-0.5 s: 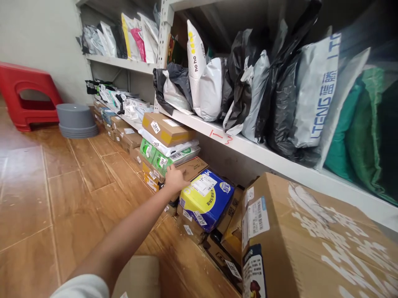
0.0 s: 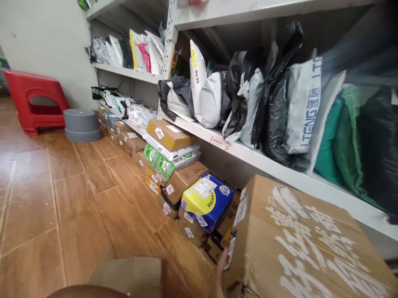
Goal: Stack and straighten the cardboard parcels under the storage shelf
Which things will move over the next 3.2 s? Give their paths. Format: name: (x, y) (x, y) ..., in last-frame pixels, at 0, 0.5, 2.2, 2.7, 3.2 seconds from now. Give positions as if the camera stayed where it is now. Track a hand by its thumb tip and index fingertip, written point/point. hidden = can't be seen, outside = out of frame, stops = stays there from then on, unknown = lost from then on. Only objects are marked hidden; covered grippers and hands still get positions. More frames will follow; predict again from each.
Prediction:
brown carton with white lettering, label 7005: hidden (207, 206) (197, 174) stops
blue and yellow box: (207, 200) hidden (209, 214) (205, 215) (201, 217)

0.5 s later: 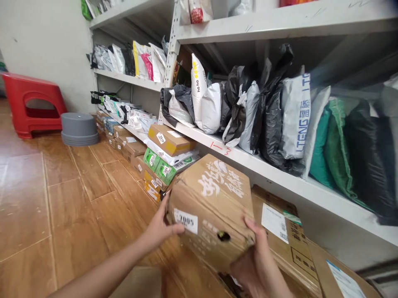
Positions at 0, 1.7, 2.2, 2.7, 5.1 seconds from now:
brown carton with white lettering, label 7005: (211, 211) (199, 179) stops
blue and yellow box: hidden (211, 220) (207, 221) (203, 223) (207, 220)
left hand: (181, 230)/(170, 192) (175, 211)/(169, 196) (169, 199)/(164, 194) (173, 193)/(166, 195) (172, 207)/(164, 194)
right hand: (244, 214)/(230, 209) (209, 216)/(223, 211) unknown

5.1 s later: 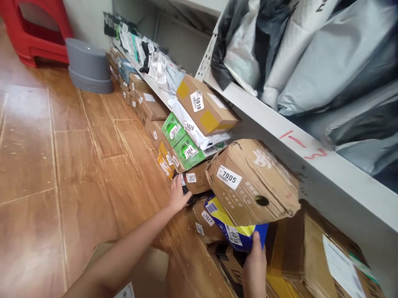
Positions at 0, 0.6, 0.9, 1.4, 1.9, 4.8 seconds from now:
brown carton with white lettering, label 7005: (252, 182) (252, 182) (252, 182) (253, 167) (247, 163) (247, 163)
flat cardboard box with orange tape: (137, 273) (137, 273) (137, 273) hidden hidden (211, 287)
blue and yellow box: (236, 228) (251, 220) (251, 220) (251, 220) (270, 211) outside
printed carton with yellow tape, label 6023: (323, 257) (323, 257) (323, 257) outside outside hidden
left hand: (189, 192)/(181, 174) (191, 201)/(182, 187) (223, 232)/(214, 200) (280, 195)/(289, 188) (285, 231)/(296, 220) unknown
right hand: (253, 231)/(251, 228) (241, 255)/(243, 240) outside outside outside outside

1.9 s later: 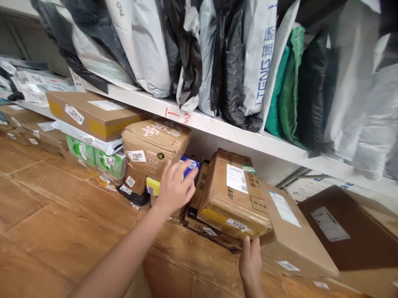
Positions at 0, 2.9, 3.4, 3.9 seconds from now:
flat cardboard box with orange tape: hidden (181, 253) (228, 181) (237, 187)
blue and yellow box: (183, 172) (176, 204) stops
printed carton with yellow tape, label 6023: (235, 195) (267, 255) stops
right hand: (245, 232)/(244, 229) (269, 269)/(257, 253) (289, 189)/(273, 189) (304, 207)/(285, 193)

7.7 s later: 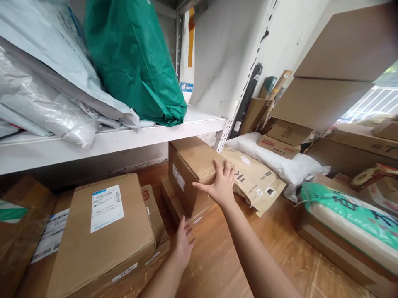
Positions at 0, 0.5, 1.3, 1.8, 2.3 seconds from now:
left hand: (183, 214)/(188, 216) (183, 213)/(191, 215) (169, 212)/(170, 212) unknown
right hand: (191, 182)/(213, 159) (196, 183)/(215, 165) (218, 171)/(231, 165) (210, 160)/(223, 150) unknown

